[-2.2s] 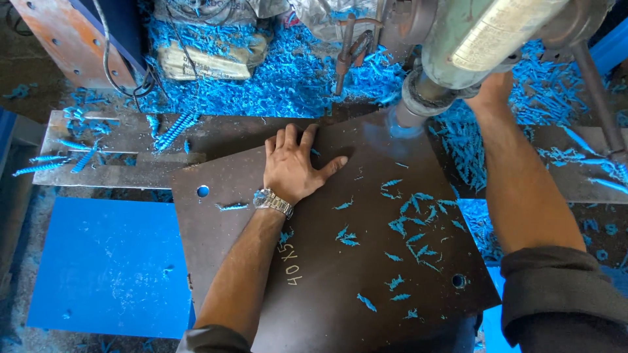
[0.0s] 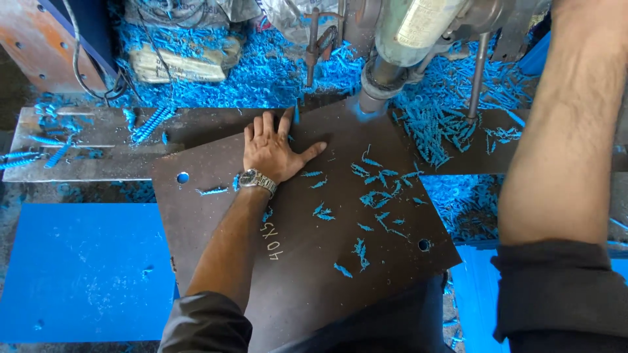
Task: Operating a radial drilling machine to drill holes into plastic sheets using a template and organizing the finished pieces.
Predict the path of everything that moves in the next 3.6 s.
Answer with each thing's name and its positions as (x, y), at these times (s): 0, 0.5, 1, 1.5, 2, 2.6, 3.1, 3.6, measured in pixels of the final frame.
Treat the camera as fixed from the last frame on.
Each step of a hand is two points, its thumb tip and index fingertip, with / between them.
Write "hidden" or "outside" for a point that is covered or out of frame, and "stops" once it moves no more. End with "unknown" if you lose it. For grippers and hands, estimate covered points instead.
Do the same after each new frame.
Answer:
brown template board marked 40X50: (306, 227) (308, 228) (308, 232) (308, 235) (308, 233) (308, 233) (304, 241) (291, 233)
metal drill feed handle with black knobs: hidden hidden (487, 20) (487, 21) (489, 25) (491, 30) (484, 71) hidden
left hand: (323, 147)/(288, 106) (323, 148)/(287, 105) (323, 148)/(286, 103) (323, 149)/(284, 103) (324, 153)/(286, 108) (324, 150)/(288, 106) (355, 181)/(336, 135) (490, 312)/(493, 292)

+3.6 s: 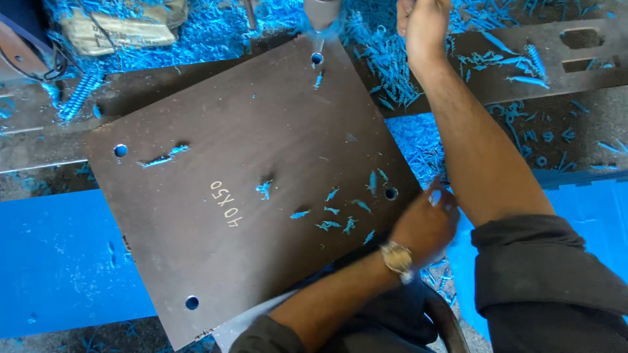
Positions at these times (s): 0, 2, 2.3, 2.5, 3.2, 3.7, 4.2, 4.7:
brown template board marked 40X50: (256, 185) (276, 181) (268, 181) (258, 182) (261, 176) stops
left hand: (449, 229)/(452, 210) (200, 341)/(185, 331) unknown
right hand: outside/(414, 10) outside/(407, 2) outside/(402, 7) outside/(402, 2) outside/(406, 1) outside (417, 8)/outside (414, 53)/(416, 52)

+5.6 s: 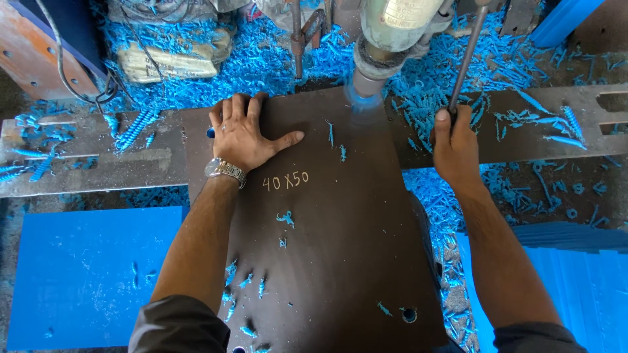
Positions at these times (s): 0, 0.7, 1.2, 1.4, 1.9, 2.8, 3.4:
metal drill feed handle with black knobs: (473, 41) (471, 43) (466, 37) (465, 37) (467, 24) (485, 6) (501, 4)
right hand: (440, 113)/(445, 113) (431, 103)/(445, 100) (428, 95)/(444, 95) (425, 92)/(443, 91) (425, 80)/(443, 78) (426, 65)/(458, 43) (417, 52)/(428, 32)

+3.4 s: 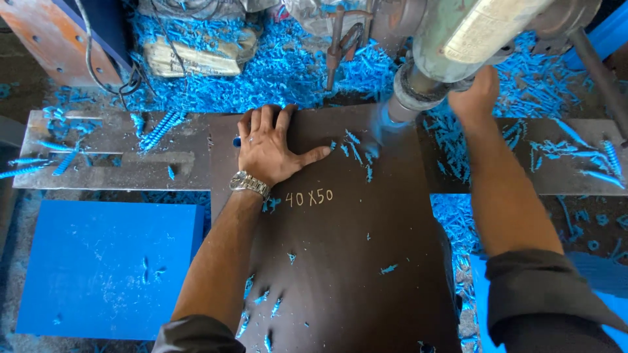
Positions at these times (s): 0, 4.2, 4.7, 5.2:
metal drill feed handle with black knobs: (549, 27) hidden (539, 17) (538, 23)

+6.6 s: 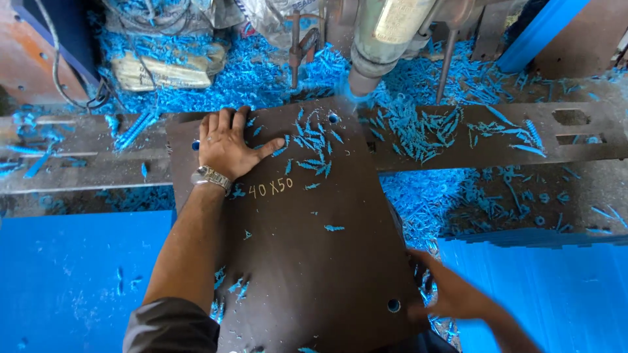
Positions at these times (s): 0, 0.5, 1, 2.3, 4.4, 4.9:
brown template board marked 40X50: (290, 233) (290, 268) (329, 267) (359, 274) (614, 348) hidden
left hand: (282, 144)/(242, 107) (248, 169)/(191, 140) (223, 212)/(175, 207) (252, 294)/(227, 293) (370, 273)/(384, 259) (467, 286)/(454, 272)
right hand: (416, 300)/(413, 249) (426, 294)/(427, 256) (444, 233)/(427, 228) (477, 217)/(471, 207) unknown

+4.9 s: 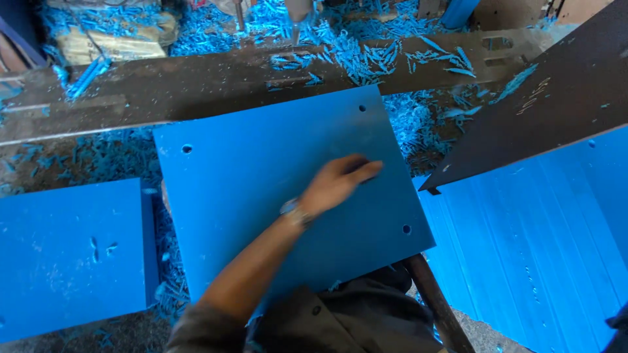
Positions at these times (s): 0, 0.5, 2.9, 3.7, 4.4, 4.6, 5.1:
blue plastic sheet with corner holes: (292, 201) (292, 201) (391, 216) (564, 274) outside outside outside
left hand: (378, 168)/(376, 169) (248, 208)/(248, 195) unknown

